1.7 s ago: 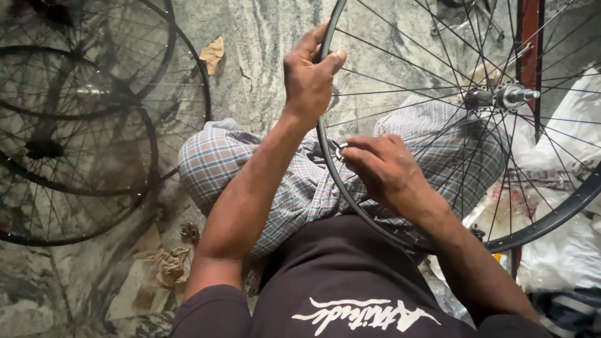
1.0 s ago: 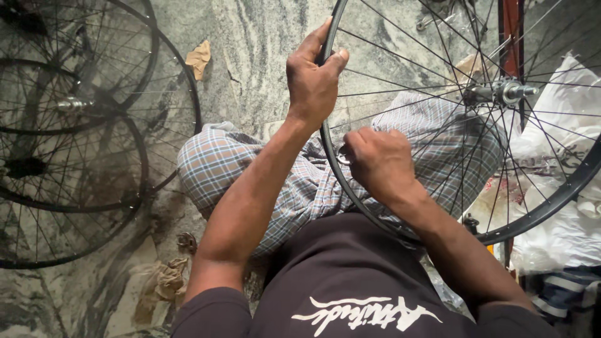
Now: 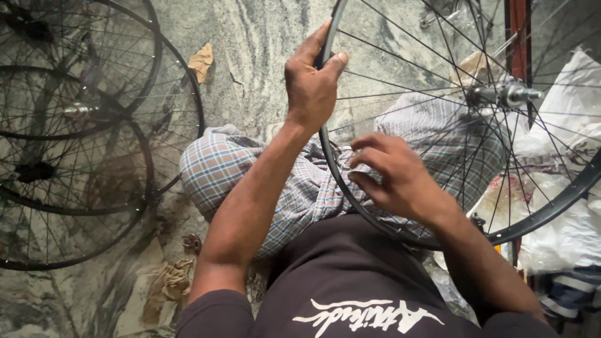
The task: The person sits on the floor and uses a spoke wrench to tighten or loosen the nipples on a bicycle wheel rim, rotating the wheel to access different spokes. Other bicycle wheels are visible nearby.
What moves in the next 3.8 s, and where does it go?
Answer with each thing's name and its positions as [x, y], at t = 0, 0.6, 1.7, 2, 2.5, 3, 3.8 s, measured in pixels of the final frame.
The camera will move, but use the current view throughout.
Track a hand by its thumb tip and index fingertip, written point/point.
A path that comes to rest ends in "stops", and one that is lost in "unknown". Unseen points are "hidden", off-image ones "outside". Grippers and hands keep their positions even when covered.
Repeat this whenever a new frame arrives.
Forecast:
right hand: [354, 174]/[349, 155] [353, 161]/[345, 143] [351, 163]/[355, 153] [349, 161]/[355, 153] [359, 165]/[354, 152] [357, 173]/[350, 158] [355, 163]/[348, 147]

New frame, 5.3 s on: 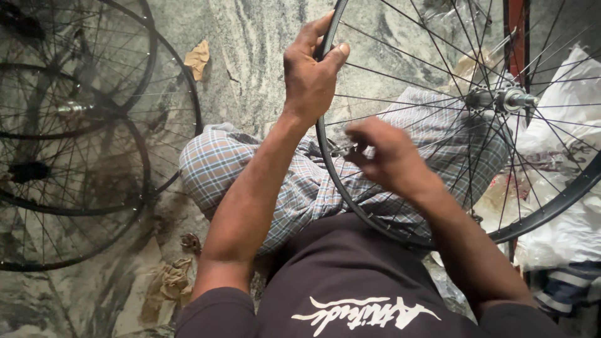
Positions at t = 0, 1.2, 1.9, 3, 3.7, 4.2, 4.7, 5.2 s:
small round metal spoke wrench: [342, 150] [341, 149] [342, 149] [349, 146] [345, 146] [340, 151] [343, 148] [349, 165]
left hand: [345, 47]/[336, 12] [342, 48]/[332, 15] [343, 47]/[332, 13] [341, 45]/[330, 14] [343, 48]/[334, 14] [342, 48]/[332, 14] [343, 49]/[334, 14] [345, 41]/[329, 30]
right hand: [347, 153]/[344, 138] [352, 159]/[348, 134] [347, 156]/[343, 133] [345, 157]/[355, 146] [350, 151]/[353, 144] [345, 166]/[344, 152] [349, 157]/[349, 144] [358, 188]/[359, 178]

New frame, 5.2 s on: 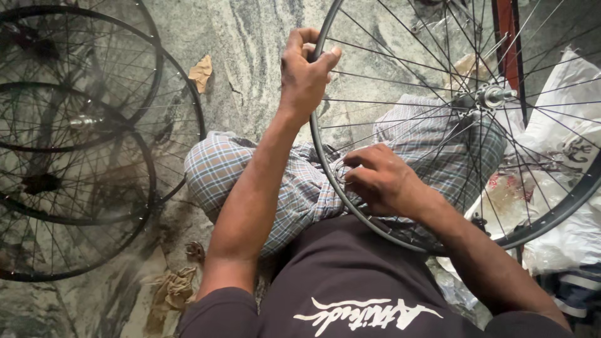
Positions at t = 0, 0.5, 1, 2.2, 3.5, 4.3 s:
left hand: [336, 52]/[321, 42] [341, 61]/[331, 35] stops
right hand: [352, 189]/[352, 178] [343, 167]/[339, 153] [348, 165]/[344, 153] [351, 168]/[349, 158] [346, 166]/[343, 155] [346, 169]/[340, 153]

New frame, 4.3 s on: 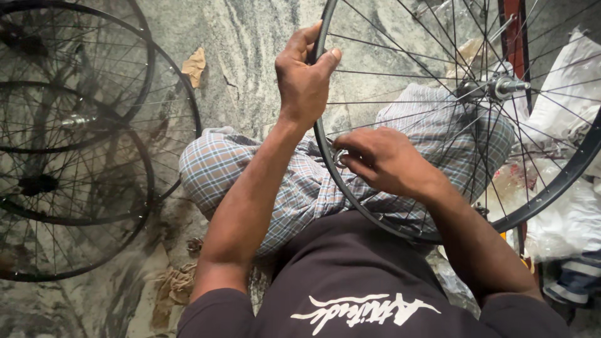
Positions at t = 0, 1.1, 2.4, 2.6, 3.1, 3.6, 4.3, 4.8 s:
black bicycle wheel with silver hub: [482, 90] [483, 92] [483, 88] [483, 89] [486, 92] [489, 96] [489, 99] [477, 75]
small round metal spoke wrench: [341, 158] [340, 155] [347, 151] [345, 150] [348, 160] [356, 153] [341, 157] [348, 160]
left hand: [336, 51]/[324, 26] [341, 47]/[332, 20] [342, 47]/[331, 18] [341, 44]/[331, 16] [343, 42]/[326, 24] [336, 43]/[329, 15] [345, 33]/[339, 4] [332, 30]/[320, 2]
right hand: [344, 164]/[337, 148] [340, 163]/[334, 146] [348, 161]/[352, 148] [346, 159]/[350, 148] [351, 173]/[349, 156] [360, 175]/[359, 163] [353, 164]/[344, 146] [353, 177]/[353, 166]

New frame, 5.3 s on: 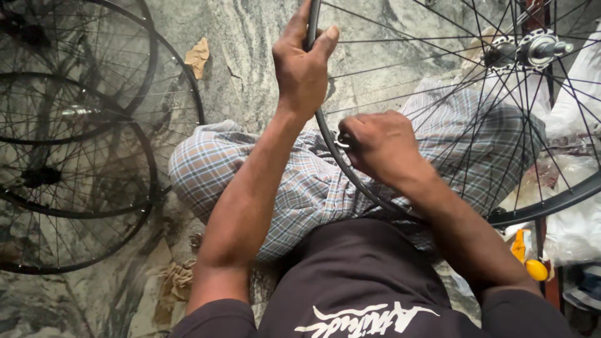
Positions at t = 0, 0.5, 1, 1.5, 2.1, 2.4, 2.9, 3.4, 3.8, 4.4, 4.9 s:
black bicycle wheel with silver hub: [513, 54] [515, 55] [521, 50] [515, 56] [512, 54] [512, 56] [511, 55] [509, 58] [508, 57] [496, 65] [504, 62]
small round metal spoke wrench: [342, 141] [347, 143] [351, 139] [344, 140] [352, 143] [346, 141] [352, 135] [351, 138] [362, 123] [335, 145] [352, 147]
right hand: [351, 149]/[350, 132] [355, 156]/[348, 135] [350, 158]/[344, 137] [355, 138]/[347, 121] [353, 150]/[348, 132] [355, 159]/[348, 136] [351, 147]/[360, 136] [348, 146]/[356, 137] [362, 134]/[369, 124] [350, 164]/[347, 151] [352, 151]/[350, 142]

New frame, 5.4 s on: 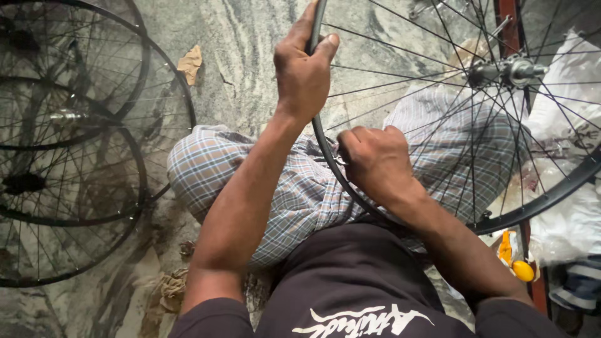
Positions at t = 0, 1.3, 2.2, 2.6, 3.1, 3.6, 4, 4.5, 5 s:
small round metal spoke wrench: [342, 153] [343, 158] [341, 153] [341, 153] [338, 154] [345, 156] [342, 156] [358, 147] [349, 157]
left hand: [334, 39]/outside [334, 38]/outside [335, 42]/[317, 2] [335, 40]/outside [336, 41]/[318, 1] [333, 49]/[317, 12] [333, 37]/outside [333, 40]/[316, 2] [339, 42]/[321, 3]
right hand: [356, 151]/[348, 137] [350, 175]/[340, 148] [344, 163]/[339, 146] [346, 163]/[340, 146] [355, 166]/[345, 152] [349, 171]/[346, 154] [352, 172]/[339, 147] [357, 162]/[363, 151] [348, 161]/[351, 149]

